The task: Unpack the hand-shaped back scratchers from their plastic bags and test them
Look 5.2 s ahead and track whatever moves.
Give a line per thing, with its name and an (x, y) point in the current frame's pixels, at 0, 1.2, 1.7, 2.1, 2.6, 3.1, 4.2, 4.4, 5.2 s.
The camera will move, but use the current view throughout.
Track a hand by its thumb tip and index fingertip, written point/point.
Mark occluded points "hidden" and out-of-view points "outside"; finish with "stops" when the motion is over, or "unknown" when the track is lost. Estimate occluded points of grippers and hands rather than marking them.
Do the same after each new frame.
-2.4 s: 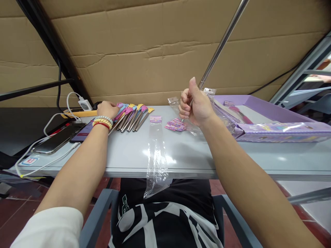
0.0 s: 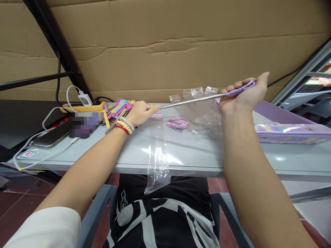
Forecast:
purple hand-shaped telescopic back scratcher: (199, 100) (177, 104) (175, 104) (172, 105) (167, 96) (144, 105) hidden hidden hidden
clear plastic bag: (158, 153) (158, 153) (158, 153) (158, 153) (158, 153) (158, 153) (158, 154) (159, 155) (167, 167)
small purple header card: (157, 117) (157, 117) (157, 117) (157, 117) (157, 117) (157, 117) (159, 117) (159, 117) (165, 113)
left hand: (159, 106)/(142, 112) (166, 107)/(152, 119) (163, 109)/(158, 119) (162, 110)/(159, 118) (159, 104)/(159, 104) (143, 110)/(143, 112) (156, 117)/(159, 114) (157, 118)/(159, 115) (166, 117)/(165, 106)
right hand: (270, 72)/(252, 87) (214, 75)/(196, 90) (205, 75)/(196, 88) (195, 75)/(191, 91) (180, 81)/(181, 88) (166, 98)/(169, 101) (161, 120)/(163, 120) (161, 119)/(164, 119) (167, 119)/(160, 108)

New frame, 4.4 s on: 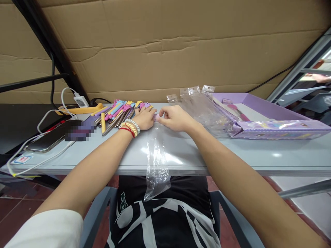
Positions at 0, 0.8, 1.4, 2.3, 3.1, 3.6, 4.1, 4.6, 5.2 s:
clear plastic bag: (157, 156) (165, 167) (157, 169) (132, 167) (146, 168) (143, 167) (137, 164) (131, 159) (139, 156)
small purple header card: (156, 117) (161, 113) (160, 116) (161, 118) (160, 117) (160, 117) (162, 119) (165, 113) hidden
left hand: (154, 118)/(157, 115) (163, 117)/(162, 106) (159, 120)/(160, 105) (161, 122)/(162, 109) (158, 120)/(162, 112) (158, 121)/(163, 111) (159, 120)/(163, 106) (160, 123)/(163, 114) (159, 116)/(159, 107)
right hand: (159, 119)/(161, 119) (164, 119)/(157, 109) (161, 120)/(155, 114) (165, 114)/(161, 110) (165, 116)/(161, 114) (168, 116)/(161, 115) (165, 114)/(165, 118) (169, 109)/(170, 113) (186, 108)/(185, 107)

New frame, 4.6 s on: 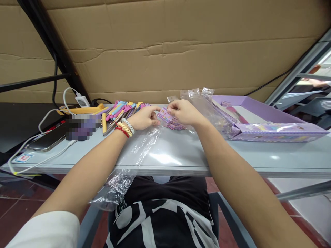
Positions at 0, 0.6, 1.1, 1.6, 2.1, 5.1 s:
clear plastic bag: (131, 158) (139, 157) (143, 155) (160, 152) (167, 130) hidden
left hand: (161, 124)/(163, 115) (160, 117)/(159, 109) (163, 116)/(162, 109) (154, 102)/(152, 103) (134, 98)/(134, 99) (151, 112)/(150, 112)
right hand: (169, 111)/(171, 114) (186, 110)/(185, 108) (163, 112)/(164, 106) (159, 124)/(160, 109) (152, 125)/(158, 106) unknown

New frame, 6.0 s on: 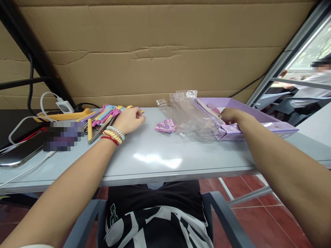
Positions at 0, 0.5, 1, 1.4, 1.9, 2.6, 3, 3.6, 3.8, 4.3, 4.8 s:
pink hand-shaped telescopic back scratcher: (218, 113) (219, 114) (218, 92) (217, 61) (154, 100) (160, 107) (155, 109) (143, 98) (133, 94) (127, 94) (126, 98)
clear plastic bag with purple header: (217, 112) (218, 112) (214, 87) (209, 49) (150, 81) (161, 98) (155, 103) (139, 91) (127, 88) (120, 89) (118, 94)
left hand: (143, 118)/(141, 118) (143, 119)/(141, 120) (144, 119)/(142, 120) (145, 119)/(143, 119) (147, 117)/(145, 119) (157, 123)/(148, 127) (158, 126)/(154, 128) (151, 111)/(147, 113) (144, 104)/(140, 108) (141, 99)/(135, 104) (142, 100)/(137, 104)

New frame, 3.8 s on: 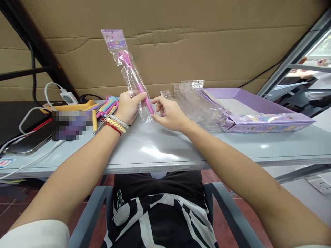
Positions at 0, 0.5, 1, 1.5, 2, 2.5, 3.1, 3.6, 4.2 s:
pink hand-shaped telescopic back scratcher: (137, 81) (130, 82) (130, 86) (131, 85) (132, 88) (134, 92) (144, 87) (190, 70) (218, 52)
clear plastic bag with purple header: (131, 74) (123, 76) (121, 81) (123, 80) (124, 84) (130, 92) (140, 90) (133, 79) (131, 125)
left hand: (147, 94)/(143, 98) (144, 89)/(139, 94) (146, 90)/(140, 94) (148, 90)/(143, 94) (146, 89)/(140, 94) (127, 77)/(131, 89) (107, 82)/(108, 87) (103, 86)/(102, 88) (128, 91)/(122, 94)
right hand: (153, 116)/(152, 107) (154, 113)/(156, 116) (153, 108)/(157, 108) (155, 110)/(157, 109) (156, 113)/(159, 114) (158, 104)/(160, 107) (168, 87)/(171, 91) (221, 66)/(216, 76) (197, 69)/(204, 73)

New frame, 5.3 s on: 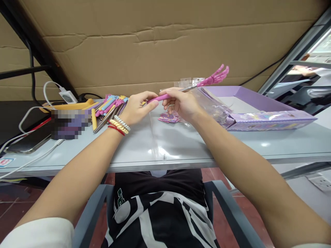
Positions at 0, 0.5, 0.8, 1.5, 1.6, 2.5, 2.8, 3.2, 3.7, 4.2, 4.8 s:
pink hand-shaped telescopic back scratcher: (187, 89) (178, 85) (168, 90) (186, 83) (189, 84) (203, 68) (203, 70) (203, 69) (209, 64) (209, 69) (204, 71)
left hand: (157, 100)/(157, 99) (157, 98)/(156, 100) (160, 98)/(158, 102) (162, 101)/(156, 106) (162, 101)/(156, 107) (162, 101)/(156, 104) (176, 114)/(159, 109) (177, 114)/(159, 111) (175, 115)/(158, 113) (175, 113)/(156, 113) (175, 117)/(153, 111)
right hand: (163, 88)/(162, 96) (166, 79)/(169, 89) (166, 79)/(170, 90) (205, 55)/(204, 75) (215, 51)/(212, 73) (167, 56)/(175, 87) (163, 67)/(180, 91) (159, 77)/(180, 89) (161, 78)/(183, 88) (163, 76)/(184, 88) (165, 81)/(180, 92)

